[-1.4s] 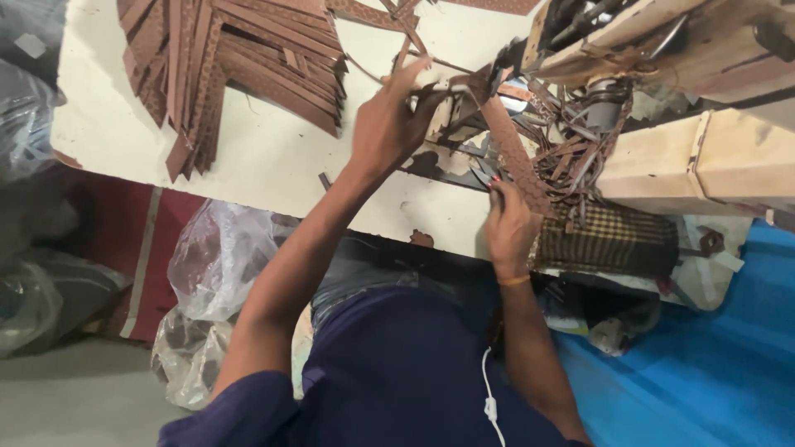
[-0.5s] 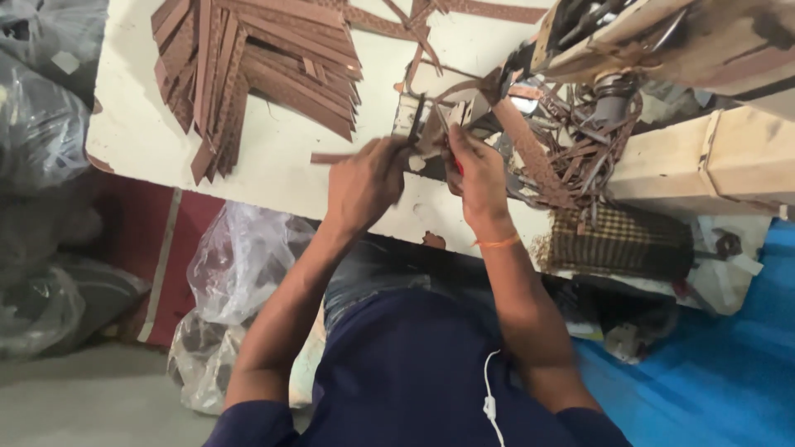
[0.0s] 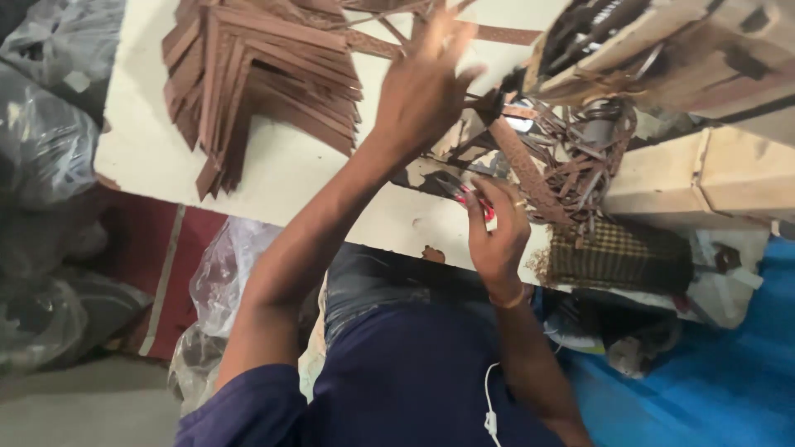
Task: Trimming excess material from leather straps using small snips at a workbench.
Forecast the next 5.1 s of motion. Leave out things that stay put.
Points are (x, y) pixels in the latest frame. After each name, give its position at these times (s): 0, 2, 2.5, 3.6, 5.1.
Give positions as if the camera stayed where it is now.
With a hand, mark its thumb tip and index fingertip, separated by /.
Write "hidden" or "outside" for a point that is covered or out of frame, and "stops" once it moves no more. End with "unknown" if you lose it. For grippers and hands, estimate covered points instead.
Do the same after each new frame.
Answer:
red-handled thread snips: (470, 199) (474, 203) (474, 203) (464, 190) (474, 234)
V-shaped brown patterned leather strap: (502, 130) (482, 45) (453, 106) stops
left hand: (468, 65)/(466, 44) (475, 50)/(470, 71) (432, 172)/(439, 180) (420, 247)/(437, 227) (421, 240)/(435, 228)
right hand: (470, 195)/(476, 180) (776, 335)/outside (553, 181)/(549, 170) (466, 200)/(473, 188) (477, 228)/(473, 221)

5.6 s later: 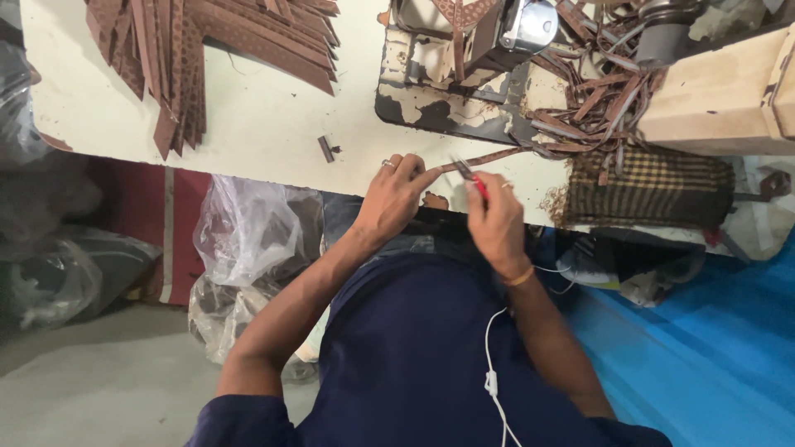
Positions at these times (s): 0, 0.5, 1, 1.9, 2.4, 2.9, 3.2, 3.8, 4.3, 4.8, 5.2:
red-handled thread snips: (473, 181) (487, 183) (493, 185) (517, 159) (520, 119) stops
thin brown leather strip: (465, 164) (466, 161) (468, 159) (451, 155) (403, 180) (466, 175) (468, 159) (502, 160) (484, 148) (479, 157) (472, 172)
V-shaped brown patterned leather strap: hidden hidden hidden hidden hidden hidden (364, 83) (416, 116) (483, 166) (484, 165) (475, 152)
left hand: (417, 187)/(440, 167) (415, 188)/(437, 167) (415, 187)/(436, 165) (403, 182)/(420, 165) (359, 143)/(363, 136) outside (374, 131)/(369, 119) (404, 111)/(409, 97) (463, 159)/(471, 157) (470, 164)/(477, 155) (463, 151)/(466, 140)
right hand: (470, 185)/(477, 178) (484, 187)/(488, 180) (493, 186)/(497, 182) (509, 167)/(514, 161) (411, 169)/(400, 149) (468, 170)/(459, 159) (471, 164)/(464, 141) (499, 172)/(492, 162) (489, 168)/(478, 158) (479, 174)/(470, 156) (488, 206)/(480, 194)

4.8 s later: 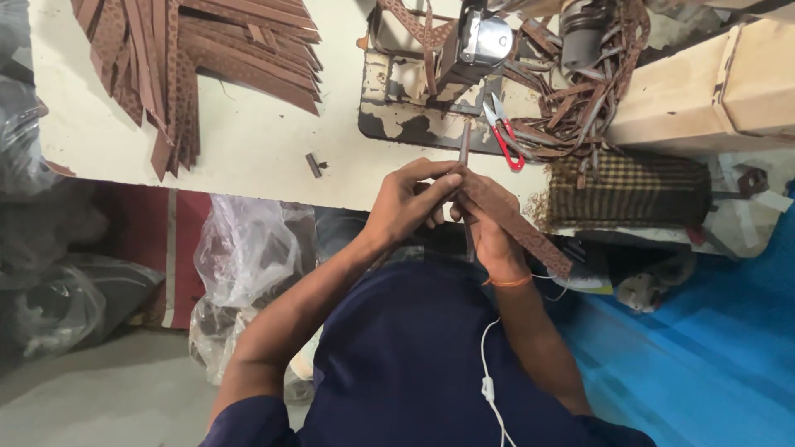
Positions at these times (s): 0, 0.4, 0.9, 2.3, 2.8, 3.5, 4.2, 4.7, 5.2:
red-handled thread snips: (503, 133) (503, 133) (503, 133) (503, 133) (503, 133) (503, 133) (503, 133) (503, 133) (486, 149)
thin brown leather strip: (465, 174) (458, 188) (462, 181) (469, 188) (455, 197) (462, 73) (460, 71) (431, 41) (391, 72)
V-shaped brown patterned leather strap: (470, 181) (460, 170) (460, 196) (472, 212) (465, 195) (476, 70) (473, 54) (465, 66) (465, 66)
left hand: (454, 181)/(462, 172) (448, 169)/(452, 158) (448, 190)/(459, 179) (460, 213)/(456, 203) (455, 194)/(451, 181) (465, 61)/(453, 44) (453, 56)/(452, 18) (425, 91)/(402, 47) (379, 91)/(388, 72)
right hand: (466, 190)/(456, 173) (475, 220)/(466, 208) (471, 197)/(471, 184) (479, 172)/(501, 167) (464, 210)/(478, 178) (465, 98)/(477, 48) (474, 81)/(486, 37) (499, 153)/(513, 141) (494, 153)/(497, 140)

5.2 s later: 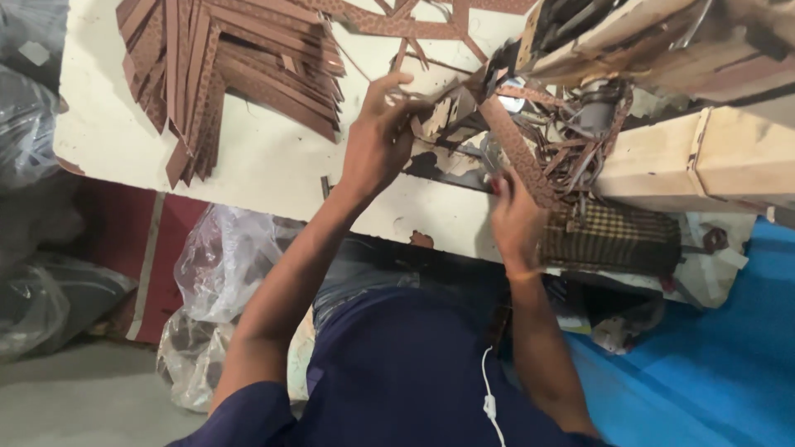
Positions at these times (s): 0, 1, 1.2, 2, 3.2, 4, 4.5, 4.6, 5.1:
red-handled thread snips: (496, 176) (471, 199) (446, 146) (460, 172) (471, 161) stops
thin brown leather strip: (429, 99) (398, 129) (399, 135) (355, 116) hidden hidden hidden hidden hidden
V-shaped brown patterned leather strap: (489, 106) (489, 106) (489, 106) (489, 106) (472, 49) (451, 19) (468, 61) stops
thin brown leather strip: hidden hidden hidden hidden hidden hidden (516, 158) (495, 163) (451, 195)
left hand: (413, 115)/(424, 99) (419, 137)/(425, 136) (416, 140)/(421, 139) (346, 119)/(346, 117) (469, 120)/(468, 83) (448, 19)/(449, 51) (489, 186)/(498, 157) (467, 192)/(484, 169) (395, 215)/(416, 193)
right hand: (504, 180)/(507, 169) (479, 165)/(456, 163) (462, 143)/(449, 142) (445, 167)/(448, 162) (663, 172)/(699, 139) (669, 190)/(653, 183) (513, 179)/(513, 168) (497, 185)/(492, 175) (494, 189)/(486, 178)

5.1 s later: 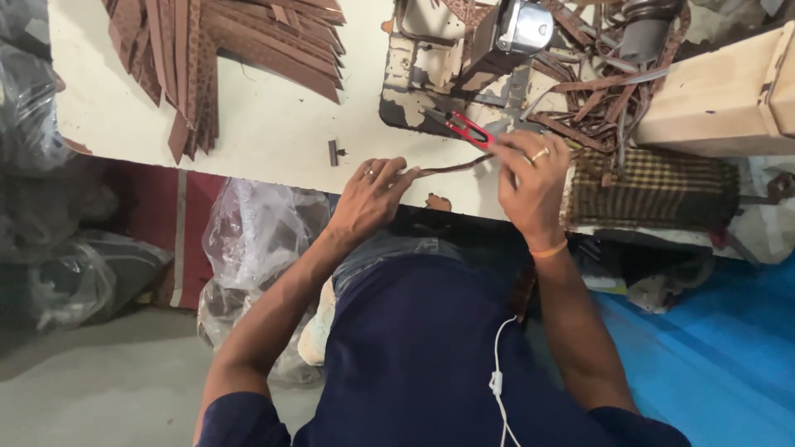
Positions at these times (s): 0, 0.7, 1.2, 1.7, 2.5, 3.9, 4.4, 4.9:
red-handled thread snips: (462, 128) (462, 189) (462, 189) (471, 190) (469, 191) (522, 147) stops
thin brown leather strip: (453, 168) (459, 163) (457, 160) (455, 159) (454, 157) (439, 169) (456, 162) (458, 136)
V-shaped brown patterned leather strap: hidden hidden hidden hidden hidden hidden outside (421, 138)
left hand: (395, 192)/(416, 167) (419, 196)/(436, 166) (419, 196)/(434, 166) (417, 195)/(433, 164) (418, 198)/(433, 165) (419, 190)/(428, 165) outside (411, 171)/(409, 148)
right hand: (499, 159)/(490, 148) (471, 193)/(477, 190) (470, 192)/(479, 196) (473, 192)/(479, 195) (473, 191)/(481, 194) (459, 175)/(446, 161) (464, 171)/(457, 161) (457, 149)/(451, 144)

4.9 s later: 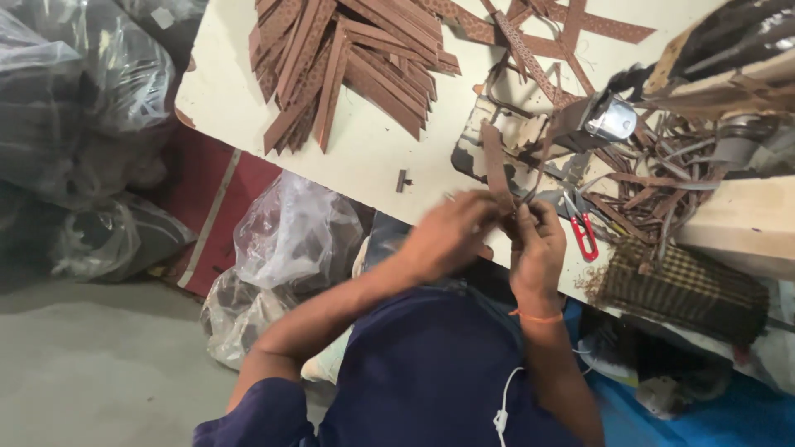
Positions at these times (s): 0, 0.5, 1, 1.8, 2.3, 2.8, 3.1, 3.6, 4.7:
thin brown leather strip: (528, 199) (542, 225) (528, 230) (519, 232) (539, 242) (538, 240) (539, 239) (537, 235) (558, 158)
V-shaped brown patterned leather strap: (501, 192) (509, 213) (532, 225) (529, 210) (530, 254) (524, 259) (529, 265) (529, 261) (586, 145)
left hand: (483, 219)/(488, 198) (502, 220)/(500, 212) (526, 219)/(529, 216) (521, 206)/(521, 197) (525, 263)/(531, 242) (519, 271)/(525, 249) (518, 262)/(516, 250) (520, 260)/(517, 247) (572, 135)/(562, 117)
right hand: (525, 210)/(520, 204) (540, 229)/(536, 221) (526, 242)/(527, 217) (523, 272)/(516, 256) (545, 246)/(547, 241) (538, 250)/(551, 240) (544, 240)/(567, 231) (546, 231)/(566, 222) (573, 157)/(598, 129)

